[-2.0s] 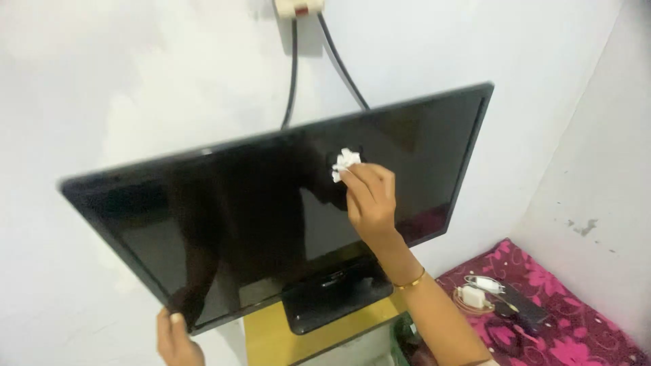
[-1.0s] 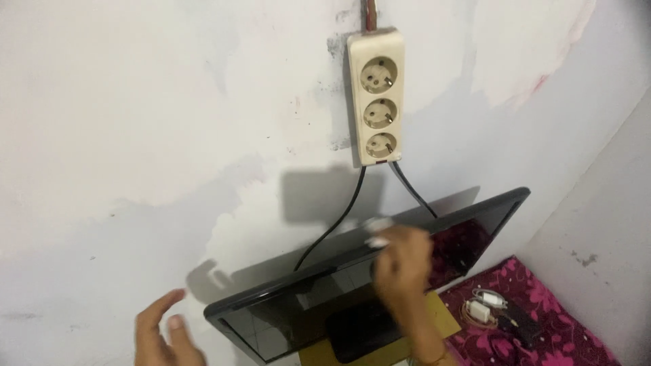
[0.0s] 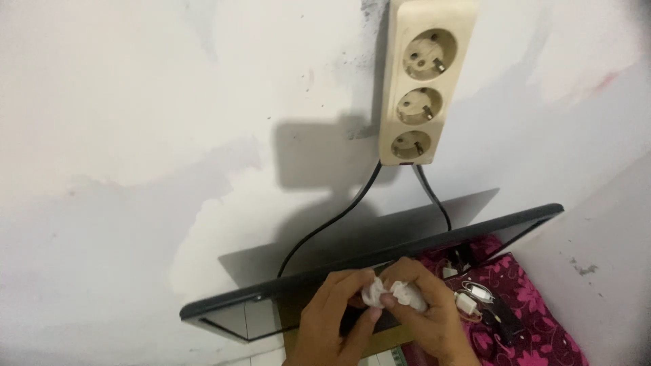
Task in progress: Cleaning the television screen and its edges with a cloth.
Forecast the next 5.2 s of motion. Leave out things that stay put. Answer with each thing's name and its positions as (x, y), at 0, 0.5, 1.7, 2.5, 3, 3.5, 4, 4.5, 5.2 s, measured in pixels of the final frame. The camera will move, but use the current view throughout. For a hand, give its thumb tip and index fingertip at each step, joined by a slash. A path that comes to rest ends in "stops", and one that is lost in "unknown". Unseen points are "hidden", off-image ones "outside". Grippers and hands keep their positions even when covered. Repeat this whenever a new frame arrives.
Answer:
crumpled white cloth: (392, 294) (374, 308) (242, 317) (220, 301) (223, 299) (225, 304) (228, 347) (232, 353) (242, 337)
left hand: (372, 307)/(365, 276) (349, 313)/(347, 297) (233, 319)/(232, 308) (214, 302)/(208, 292) (216, 302)/(207, 296) (221, 311)/(213, 302) (216, 325)/(207, 326) (224, 339)/(216, 328) (228, 334)/(227, 322)
right hand: (384, 296)/(389, 285) (386, 295)/(387, 287) (255, 312)/(253, 305) (236, 307)/(228, 287) (242, 297)/(235, 287) (245, 308)/(229, 295) (244, 330)/(246, 323) (252, 344)/(248, 332) (253, 332)/(250, 321)

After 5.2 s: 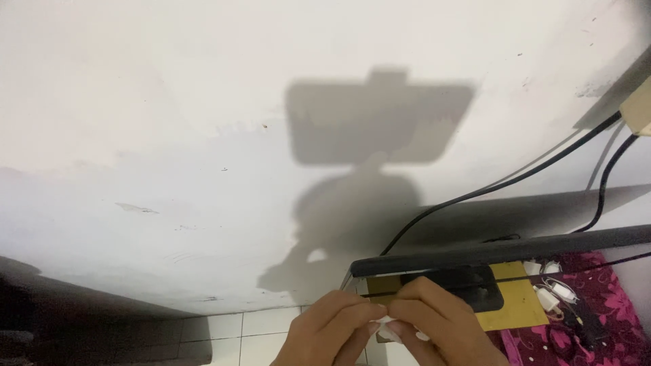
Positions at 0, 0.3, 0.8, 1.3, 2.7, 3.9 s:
crumpled white cloth: (387, 327) (386, 319) (376, 296) (373, 299) (372, 293) (369, 288)
left hand: (376, 323)/(378, 310) (374, 315)/(372, 306) (370, 295)/(363, 292) (363, 293)/(360, 288) (373, 293)/(363, 294) (378, 278)/(368, 261)
right hand: (390, 323)/(389, 311) (391, 315)/(391, 301) (401, 299)/(392, 293) (399, 302)/(383, 285) (380, 294)/(389, 289) (392, 291)/(402, 287)

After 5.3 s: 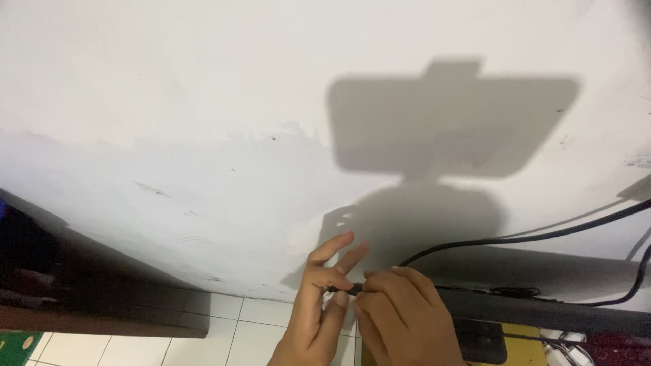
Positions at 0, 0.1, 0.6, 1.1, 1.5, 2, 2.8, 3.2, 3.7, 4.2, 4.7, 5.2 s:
crumpled white cloth: (349, 302) (348, 300) (349, 303) (374, 310) (394, 312) (401, 310) (359, 304) (373, 306) (411, 312) (433, 312) (409, 307) (396, 304)
left hand: (338, 295)/(348, 285) (337, 296)/(346, 284) (358, 296)/(356, 282) (381, 303)/(372, 282) (400, 304)/(395, 291) (407, 302)/(395, 286) (367, 297)/(352, 276) (381, 298)/(372, 284) (413, 303)/(408, 290) (442, 308)/(428, 286) (418, 304)/(391, 279) (403, 300)/(380, 281)
right hand: (356, 308)/(363, 305) (357, 308)/(364, 306) (375, 311)/(386, 310) (395, 322)/(406, 319) (415, 320)/(425, 318) (425, 320)/(434, 317) (384, 315)/(392, 311) (397, 317)/(409, 315) (432, 322)/(444, 320) (458, 323)/(468, 319) (433, 316)/(437, 310) (421, 312)/(429, 311)

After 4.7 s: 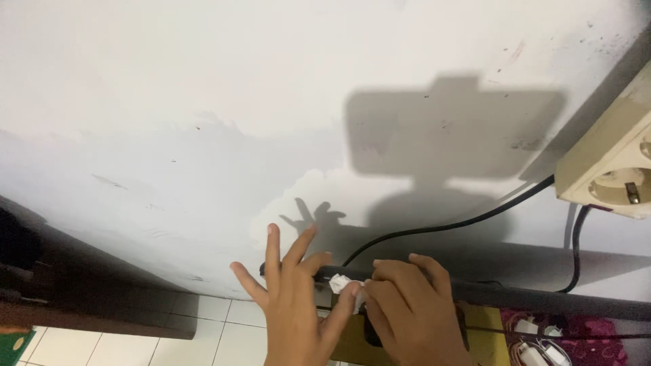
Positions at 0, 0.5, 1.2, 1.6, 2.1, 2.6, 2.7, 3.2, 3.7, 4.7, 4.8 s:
crumpled white cloth: (344, 286) (331, 283) (380, 283) (401, 283) (441, 288) (461, 289) (462, 289) (409, 286) (371, 286) (477, 302) (494, 306)
left hand: (353, 283)/(327, 259) (339, 279)/(318, 261) (385, 279)/(361, 252) (407, 278)/(382, 254) (448, 284)/(419, 260) (467, 287)/(438, 262) (468, 287)/(440, 264) (414, 281)/(395, 263) (377, 280)/(354, 264) (481, 296)/(459, 273) (496, 300)/(473, 277)
right hand: (367, 294)/(371, 288) (354, 290)/(360, 288) (402, 295)/(407, 289) (425, 295)/(431, 289) (461, 295)/(468, 293) (484, 299)/(490, 294) (487, 299)/(491, 293) (433, 293)/(440, 292) (395, 288)/(403, 288) (501, 307)/(505, 303) (520, 313)/(523, 308)

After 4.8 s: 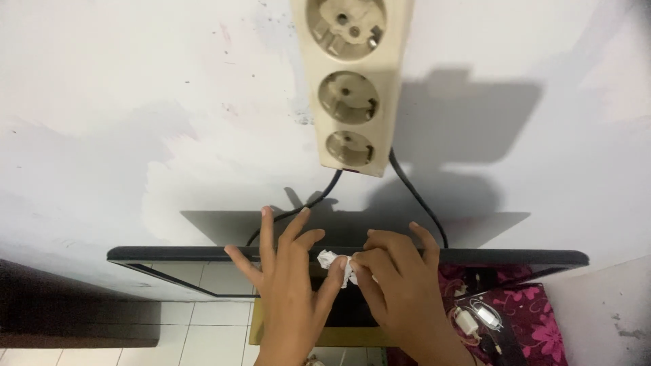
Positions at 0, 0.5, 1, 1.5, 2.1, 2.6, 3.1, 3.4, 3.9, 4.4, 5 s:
crumpled white cloth: (336, 263) (384, 277) (383, 277) (299, 268) (274, 260) (345, 266) (388, 270) (413, 274) (449, 275) (461, 279) (415, 286)
left hand: (341, 258)/(318, 238) (388, 272)/(364, 248) (387, 271)/(366, 248) (307, 260)/(284, 242) (284, 256)/(266, 239) (352, 261)/(335, 241) (395, 264)/(375, 245) (420, 267)/(400, 249) (456, 269)/(438, 250) (466, 275)/(447, 253) (415, 278)/(398, 260)
right hand: (358, 267)/(360, 262) (410, 281)/(409, 275) (403, 277)/(405, 273) (320, 269)/(325, 269) (297, 266)/(302, 261) (366, 269)/(372, 268) (409, 271)/(413, 273) (439, 274)/(441, 277) (474, 276)/(475, 276) (484, 281)/(482, 279) (436, 287)/(442, 288)

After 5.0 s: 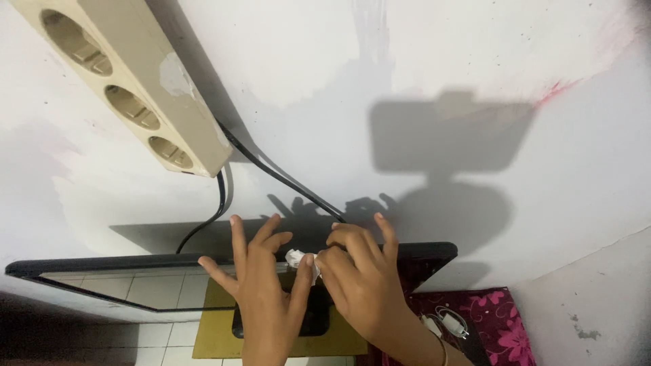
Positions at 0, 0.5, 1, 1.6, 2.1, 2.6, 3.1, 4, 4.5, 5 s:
crumpled white cloth: (301, 261) (353, 254) (388, 252) (416, 249) (427, 251) (356, 256) (278, 259) (390, 254) (428, 248) (433, 250)
left hand: (306, 256)/(288, 239) (359, 249)/(343, 231) (394, 247)/(379, 226) (421, 246)/(409, 222) (420, 250)/(412, 250) (348, 246)/(342, 250) (271, 249)/(268, 251) (381, 246)/(377, 248) (420, 242)/(417, 243) (426, 243)/(421, 246)
right hand: (317, 262)/(325, 263) (375, 255)/(379, 257) (410, 255)/(412, 254) (435, 253)/(438, 249) (435, 254)/(438, 249) (365, 249)/(367, 246) (285, 252)/(290, 252) (399, 251)/(402, 246) (437, 245)/(438, 239) (442, 243)/(444, 238)

